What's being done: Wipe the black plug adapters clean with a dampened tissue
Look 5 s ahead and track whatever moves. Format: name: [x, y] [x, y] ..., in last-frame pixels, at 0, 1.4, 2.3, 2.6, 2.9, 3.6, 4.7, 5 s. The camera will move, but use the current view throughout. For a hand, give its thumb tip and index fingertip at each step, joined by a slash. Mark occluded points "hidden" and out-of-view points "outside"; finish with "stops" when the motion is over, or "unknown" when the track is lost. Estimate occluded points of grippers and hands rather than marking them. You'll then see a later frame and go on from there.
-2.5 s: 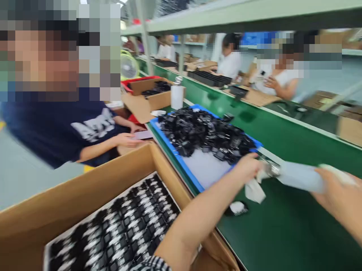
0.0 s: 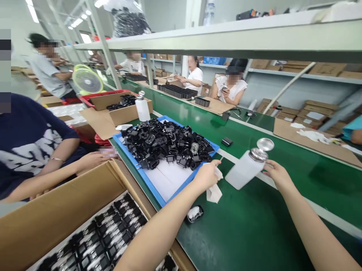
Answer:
white plastic bottle with metal pump lid: [247, 169] [251, 180] stops
white tissue: [218, 174] [164, 201] [217, 193] hidden hidden hidden [259, 218] [259, 218]
black plug adapter body: hidden [198, 214] [194, 217] [191, 209] [186, 209] [187, 213] [198, 220] [198, 220]
black plug adapter body: [195, 214] [227, 219] [240, 252] stops
black adapter cover with prongs: hidden hidden hidden hidden hidden hidden [148, 169] [208, 204]
left hand: [217, 178]/[223, 164] [153, 195]/[158, 190] [198, 241]/[188, 209] [197, 225]/[191, 212] [191, 223]/[190, 219] [198, 229]/[191, 218] [151, 172]/[154, 170] [196, 203]/[198, 197]
right hand: [263, 165]/[258, 163] [215, 218]/[225, 209] [224, 199]/[228, 199] [199, 207]/[193, 197] [191, 219]/[184, 205] [197, 223]/[186, 208] unknown

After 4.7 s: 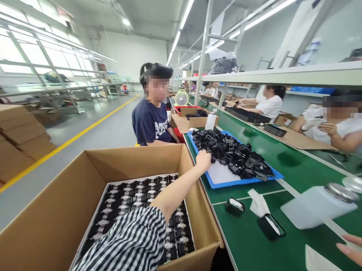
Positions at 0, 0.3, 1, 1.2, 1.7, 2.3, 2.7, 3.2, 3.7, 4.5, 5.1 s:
black plug adapter body: [235, 207] [235, 207] [234, 204] [233, 202] [234, 203] [241, 207] [240, 203] [240, 206] [242, 206] [239, 200] hidden
black plug adapter body: [271, 227] [271, 227] [271, 227] [271, 227] [271, 227] hidden hidden hidden hidden hidden [270, 219]
black adapter cover with prongs: [207, 154] [251, 191] [246, 208] [246, 208] [246, 207] [246, 207] [243, 202] [244, 204] [245, 204] [242, 198] hidden
left hand: [209, 156]/[210, 157] [241, 184]/[243, 185] [239, 215]/[237, 200] [240, 213]/[238, 201] [239, 214]/[238, 198] [237, 213]/[232, 203] [236, 213]/[232, 201] [240, 211]/[236, 200] [238, 213]/[232, 203] [237, 205]/[239, 195] [266, 226]/[265, 203]

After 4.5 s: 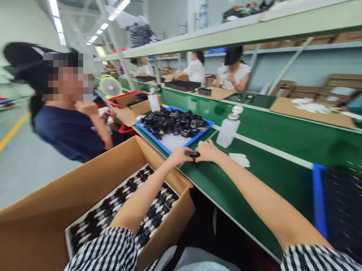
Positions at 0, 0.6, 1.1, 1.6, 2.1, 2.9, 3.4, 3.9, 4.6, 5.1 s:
folded white tissue: [205, 147] [205, 147] [205, 147] [205, 147] [205, 147] [206, 148] [213, 146] [214, 152] [211, 148] [209, 146]
black plug adapter body: [194, 156] outside outside hidden hidden hidden hidden hidden hidden hidden
black plug adapter body: hidden [213, 155] [212, 158] [212, 166] [212, 166] [201, 156] [204, 156] [203, 156] [209, 152] [204, 156]
black adapter cover with prongs: [195, 154] outside outside hidden hidden hidden hidden hidden hidden hidden
left hand: [193, 160]/[193, 153] [212, 161]/[209, 148] [214, 161]/[214, 154] [200, 162]/[200, 151] [195, 136]/[196, 130] [206, 161]/[200, 156] [207, 162]/[201, 157] [205, 163]/[200, 157] [206, 140]/[208, 137] [209, 158]/[202, 146]
right hand: [196, 158]/[200, 154] outside outside unknown

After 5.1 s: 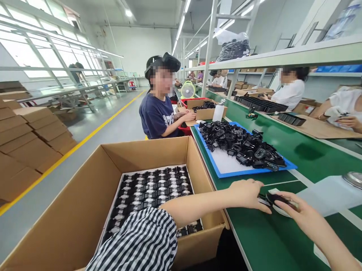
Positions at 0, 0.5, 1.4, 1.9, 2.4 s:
black adapter cover with prongs: [280, 199] [273, 201] [272, 201] [273, 201] [277, 200]
left hand: [275, 210]/[267, 187] [265, 207]/[261, 193] [265, 207]/[259, 197] unknown
right hand: [276, 199]/[273, 194] [269, 198]/[262, 193] [266, 203]/[265, 201] [272, 205]/[266, 204] [271, 202]/[265, 202]

